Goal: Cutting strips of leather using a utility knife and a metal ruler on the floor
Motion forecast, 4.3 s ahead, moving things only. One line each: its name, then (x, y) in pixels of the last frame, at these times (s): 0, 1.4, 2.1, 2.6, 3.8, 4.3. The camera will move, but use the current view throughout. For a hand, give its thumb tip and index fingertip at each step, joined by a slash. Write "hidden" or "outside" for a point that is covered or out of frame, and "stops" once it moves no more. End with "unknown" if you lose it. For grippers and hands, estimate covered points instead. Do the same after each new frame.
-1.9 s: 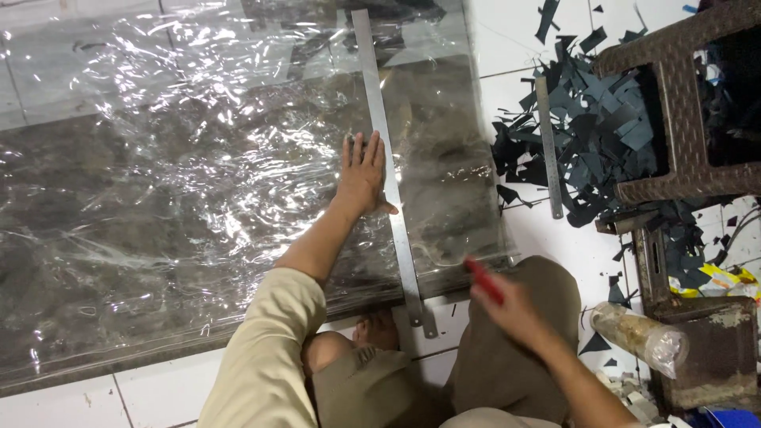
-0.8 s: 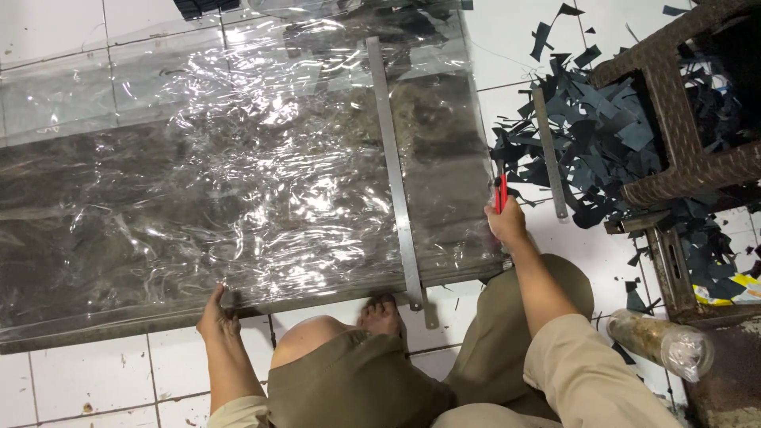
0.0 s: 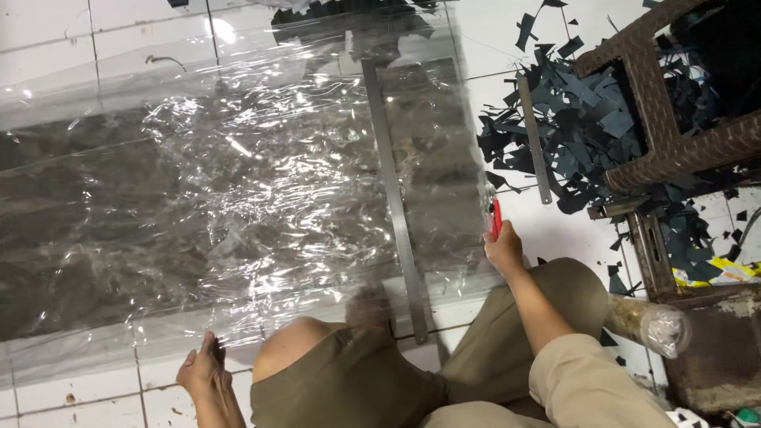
long steel ruler: (395, 201) (395, 201) (395, 201) (384, 238) (362, 246) (359, 175)
red utility knife: (495, 219) (494, 249) (500, 254) (501, 223) (487, 214) (488, 221)
clear plastic sheet: (241, 196) (247, 246) (254, 241) (265, 222) (254, 239) (254, 234)
left hand: (205, 337)/(198, 350) (240, 376)/(246, 394) (252, 309)/(243, 347) (382, 197)/(369, 197) (357, 215)/(349, 218) (362, 155)/(352, 152)
right hand: (488, 234)/(496, 233) (491, 267)/(497, 263) (488, 264)/(496, 268) (493, 229)/(509, 229) (470, 234)/(483, 233) (470, 243)/(484, 242)

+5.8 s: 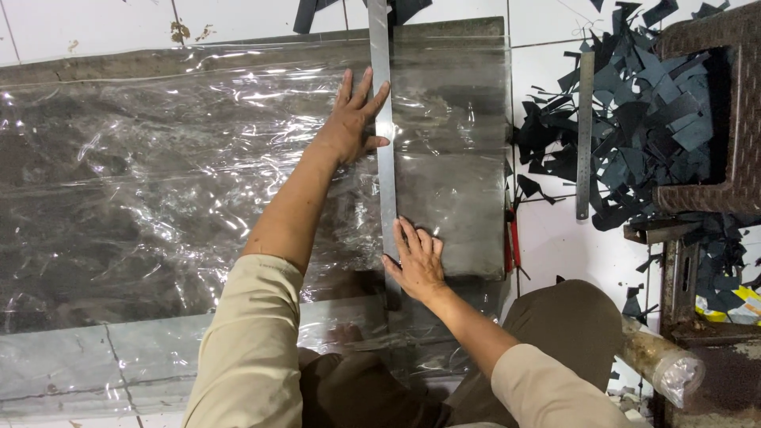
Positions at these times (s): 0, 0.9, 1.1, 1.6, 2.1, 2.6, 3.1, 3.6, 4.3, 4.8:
short steel ruler: (584, 134) (584, 134) (584, 134) (584, 134) (582, 133) (597, 109) (476, 96) (467, 94) stops
left hand: (384, 147)/(387, 84) (380, 152)/(389, 84) (375, 160)/(389, 83) (383, 160)/(386, 84) (386, 162)/(388, 84) (381, 172)/(389, 84) (390, 172)/(390, 83) (391, 170)/(390, 81) (383, 175)/(388, 84) (382, 176)/(388, 83)
right hand: (384, 258)/(397, 221) (385, 254)/(399, 219) (385, 253)/(399, 218) (383, 257)/(395, 221) (556, 205)/(578, 196) (611, 168)/(621, 167) (541, 79)/(557, 88) (529, 73)/(543, 81) (528, 68)/(546, 86) (526, 69)/(546, 88)

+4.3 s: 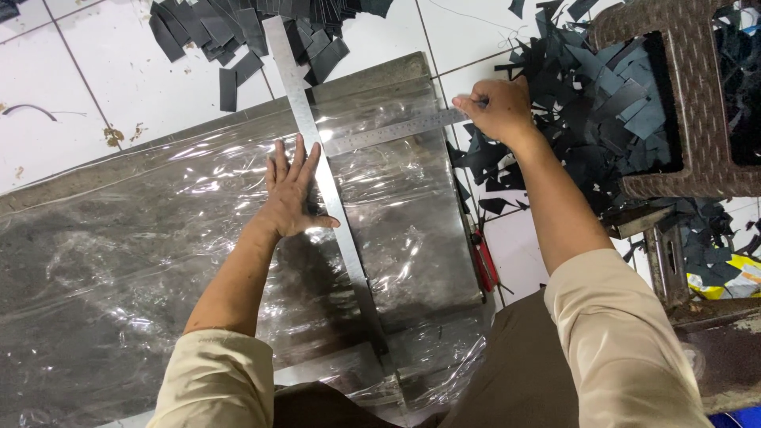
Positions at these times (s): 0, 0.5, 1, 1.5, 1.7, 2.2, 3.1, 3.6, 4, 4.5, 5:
short steel ruler: (405, 128) (404, 129) (404, 129) (410, 130) (420, 157) (434, 237) (498, 187) (487, 194) stops
right hand: (454, 100)/(477, 112) (452, 100)/(477, 114) (453, 101)/(474, 112) (460, 105)/(479, 110) (482, 134)/(500, 138) (481, 218)/(499, 224) (526, 230)/(531, 233) (361, 304)/(360, 278) (359, 313)/(364, 284) stops

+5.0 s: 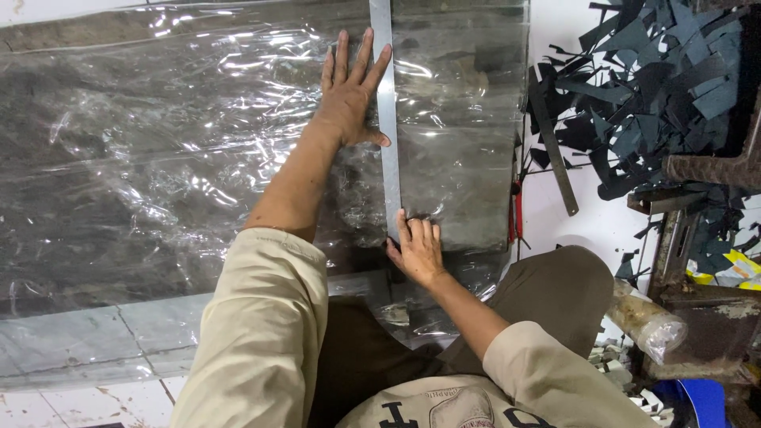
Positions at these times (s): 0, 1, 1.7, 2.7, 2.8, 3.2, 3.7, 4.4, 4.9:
red utility knife: (516, 215) (559, 192) (406, 33) (396, 82) (396, 96) (402, 143) (404, 176) (406, 211) (407, 40)
right hand: (390, 241)/(402, 210) (553, 192)/(560, 187) (406, 61)/(411, 22) (401, 122)/(404, 80) (401, 134)/(403, 87) (403, 182)/(403, 138) (409, 213)/(409, 171) (412, 240)/(415, 205) (411, 74)/(415, 24)

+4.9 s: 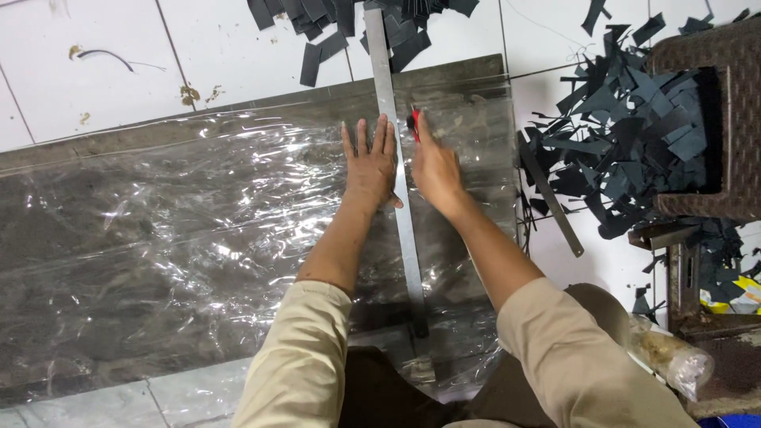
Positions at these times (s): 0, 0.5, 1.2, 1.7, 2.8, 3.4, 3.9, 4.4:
red utility knife: (415, 125) (402, 109) (409, 172) (418, 219) (424, 152) (403, 109) (412, 182) (420, 229)
left hand: (399, 208)/(389, 126) (400, 208)/(389, 127) (397, 206)/(389, 124) (397, 206)/(387, 126) (401, 209)/(389, 126) (402, 208)/(391, 128) (399, 176)/(391, 126) (400, 208)/(389, 124)
right hand: (420, 150)/(420, 112) (408, 138)/(404, 104) (416, 203)/(411, 167) (425, 251)/(425, 213) (431, 179)/(425, 145) (410, 138)/(406, 105) (420, 211)/(416, 174) (431, 264)/(423, 225)

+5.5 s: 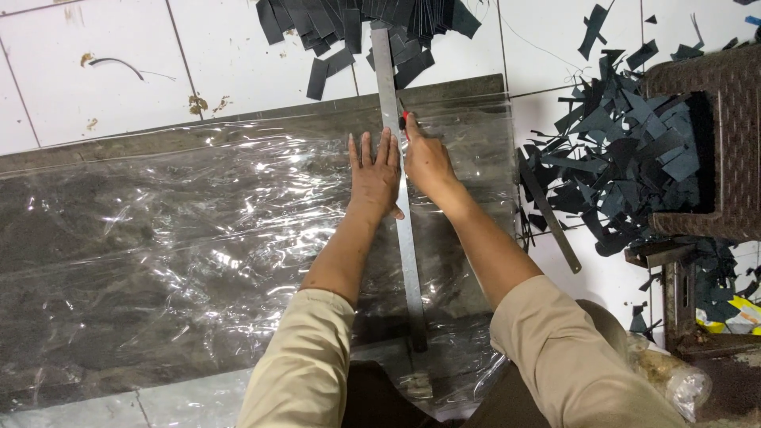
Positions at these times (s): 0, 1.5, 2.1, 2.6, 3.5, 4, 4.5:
red utility knife: (404, 120) (439, 276) (404, 121) (404, 114) (432, 309) (520, 257) (533, 249)
left hand: (399, 182)/(394, 137) (400, 220)/(392, 139) (398, 185)/(396, 138) (396, 183)/(394, 136) (400, 220)/(392, 139) stops
right hand: (410, 148)/(407, 115) (450, 304)/(438, 268) (410, 147)/(407, 113) (413, 139)/(407, 107) (445, 344)/(433, 302) (512, 259)/(521, 260) (514, 254)/(524, 257)

